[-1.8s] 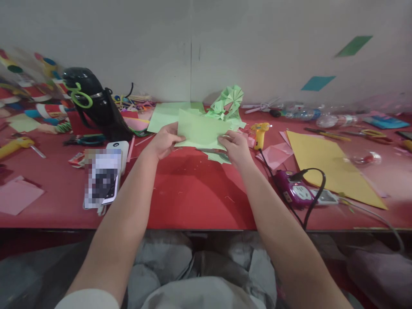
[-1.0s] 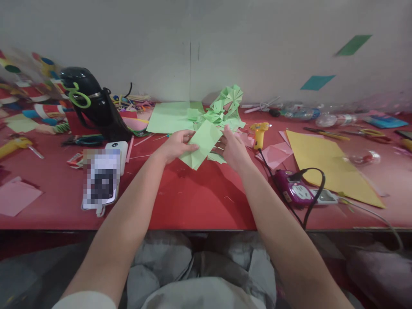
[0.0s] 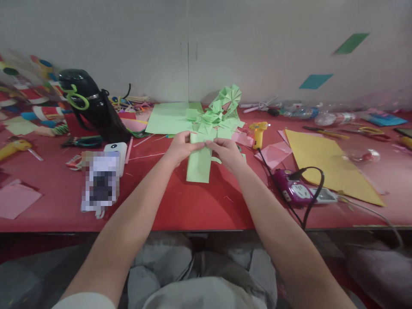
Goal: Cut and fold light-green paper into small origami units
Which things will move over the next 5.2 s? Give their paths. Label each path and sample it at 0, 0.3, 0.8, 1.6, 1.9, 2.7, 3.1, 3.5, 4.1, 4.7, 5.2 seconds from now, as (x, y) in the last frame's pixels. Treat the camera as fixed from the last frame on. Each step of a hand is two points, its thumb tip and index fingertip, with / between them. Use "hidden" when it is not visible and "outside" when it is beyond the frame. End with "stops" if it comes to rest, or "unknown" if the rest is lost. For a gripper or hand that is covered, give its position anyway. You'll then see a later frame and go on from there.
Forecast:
light-green paper sheet: (200, 158) (199, 159) (198, 159) (203, 159) (200, 157) (204, 152) (204, 147) (203, 147) (207, 142) (209, 137) (211, 137)
left hand: (209, 144)/(201, 137) (208, 142)/(201, 137) (208, 141)/(200, 136) (206, 134)/(201, 137) (203, 132)/(196, 136) (204, 135)/(198, 140) (201, 135)/(196, 144) (200, 134)/(189, 145) (202, 136)/(192, 146) (201, 137)/(195, 146) (202, 140)/(195, 148)
right hand: (205, 141)/(210, 148) (205, 140)/(210, 148) (205, 140)/(207, 147) (207, 139)/(212, 149) (207, 138)/(210, 147) (213, 133)/(215, 142) (216, 131)/(218, 142) (219, 130)/(220, 141) (223, 128)/(223, 138) (227, 125)/(227, 137) (229, 124)/(230, 137)

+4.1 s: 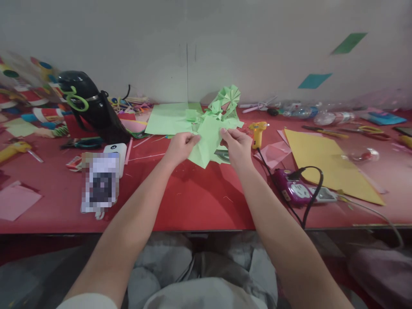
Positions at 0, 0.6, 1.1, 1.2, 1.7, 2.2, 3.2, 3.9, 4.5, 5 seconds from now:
light-green paper sheet: (206, 142) (208, 137) (210, 138) (210, 138) (207, 144) (198, 159) (188, 170) (186, 162) (187, 166) (194, 155)
light-green paper sheet: hidden hidden hidden hidden hidden (213, 144) (223, 129) stops
left hand: (202, 136)/(192, 147) (201, 137)/(194, 146) (201, 141)/(194, 149) (201, 142)/(196, 148) (203, 143)/(200, 147) (199, 147)/(198, 151) (190, 161)/(188, 162) (188, 153)/(186, 157) (197, 153)/(198, 154) (181, 148)/(180, 149)
right hand: (222, 128)/(222, 138) (226, 125)/(226, 137) (228, 124)/(229, 137) (229, 124)/(229, 136) (222, 129)/(222, 137) (210, 141)/(209, 134) (207, 161)/(211, 165) (208, 154)/(205, 157) (204, 153)/(202, 157) (212, 146)/(210, 150)

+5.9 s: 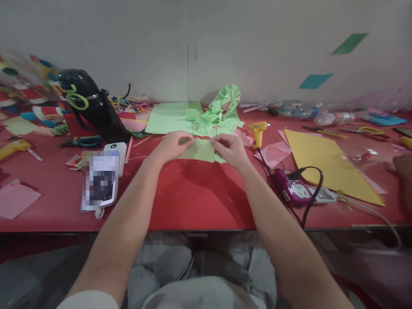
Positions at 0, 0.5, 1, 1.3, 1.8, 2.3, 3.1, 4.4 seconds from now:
light-green paper sheet: (197, 150) (197, 150) (197, 152) (198, 152) (199, 153) (201, 153) (204, 159) (206, 155)
left hand: (195, 140)/(195, 142) (198, 143)/(196, 146) (200, 145)/(199, 134) (199, 144)/(198, 130) (196, 143)/(200, 136) (201, 146)/(203, 132) (201, 137)/(205, 139) (198, 131)/(198, 136)
right hand: (211, 141)/(211, 145) (211, 139)/(214, 137) (212, 139)/(214, 139) (213, 140)/(211, 136) (211, 142)/(209, 137) (210, 141)/(208, 139) (203, 144)/(198, 139) (213, 145)/(202, 142)

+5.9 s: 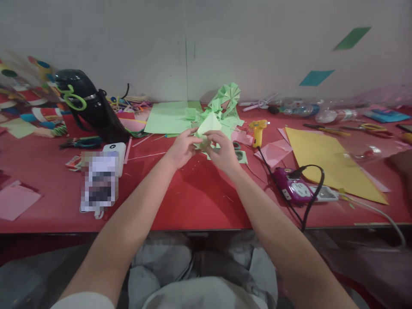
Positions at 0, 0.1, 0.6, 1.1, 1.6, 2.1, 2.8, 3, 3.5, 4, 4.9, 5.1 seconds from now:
light-green paper sheet: (207, 130) (204, 129) (192, 130) (192, 127) (202, 152) (207, 156) (201, 148) (199, 151) (200, 151) (201, 152) (202, 162) (202, 163)
left hand: (204, 141)/(205, 130) (201, 137)/(203, 130) (194, 137)/(189, 129) (194, 134)/(187, 127) (201, 146)/(200, 145) (205, 143)/(202, 143) (195, 133)/(198, 136) (199, 141)/(198, 134) (200, 140)/(197, 135) (200, 144)/(196, 143) (204, 150)/(201, 151) (204, 151)/(201, 153)
right hand: (206, 145)/(205, 145) (207, 146)/(203, 146) (211, 144)/(207, 133) (207, 139)/(210, 135) (214, 140)/(214, 141) (206, 143)/(206, 142) (214, 143)/(204, 139) (212, 144)/(202, 141) (204, 145)/(203, 139) (203, 146)/(202, 139) (200, 144)/(203, 149) (201, 144)/(204, 149)

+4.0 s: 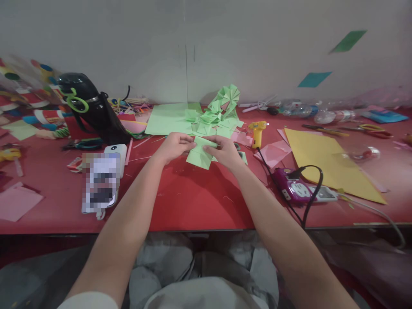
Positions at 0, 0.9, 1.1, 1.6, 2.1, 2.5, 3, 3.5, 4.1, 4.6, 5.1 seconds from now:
light-green paper sheet: (202, 153) (203, 163) (203, 164) (201, 156) (206, 144) (206, 144) (205, 143) (199, 142) (196, 147) (196, 148) (201, 154)
left hand: (200, 145)/(197, 144) (204, 151)/(201, 152) (204, 152)/(201, 154) (201, 145)/(198, 147) (197, 142)/(198, 138) (199, 148)/(197, 141) (201, 141)/(194, 136) (197, 136)/(193, 134) (199, 142)/(196, 134) (199, 141)/(195, 138) (206, 146)/(201, 143)
right hand: (203, 147)/(202, 140) (200, 146)/(203, 150) (201, 145)/(204, 150) (202, 146)/(204, 149) (205, 148)/(206, 144) (205, 145)/(208, 141) (204, 148)/(205, 143) (205, 142)/(200, 139) (200, 146)/(201, 138) (201, 146)/(202, 142) (206, 139)/(206, 144)

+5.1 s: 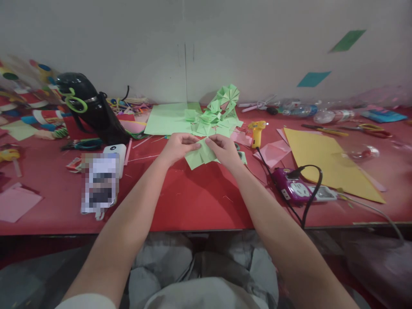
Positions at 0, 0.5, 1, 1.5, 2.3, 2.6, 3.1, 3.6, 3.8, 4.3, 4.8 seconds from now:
light-green paper sheet: (201, 154) (201, 154) (199, 148) (205, 143) (202, 144) (203, 145) (202, 143) (201, 149) stops
left hand: (205, 146)/(200, 143) (204, 145)/(200, 143) (195, 137)/(195, 138) (201, 140)/(198, 136) (199, 138)/(196, 135) (200, 138)/(196, 135) (201, 137)/(199, 137) (204, 146)/(201, 137) (199, 145)/(198, 137) (200, 141)/(200, 135) (203, 143)/(200, 135)
right hand: (205, 139)/(206, 144) (207, 137)/(207, 144) (202, 147)/(205, 142) (203, 146)/(206, 141) (204, 140)/(205, 139) (204, 141)/(207, 140) (200, 141)/(201, 138) (204, 140)/(206, 136) (207, 137)/(206, 133) (204, 142)/(202, 134) (206, 142)/(206, 131)

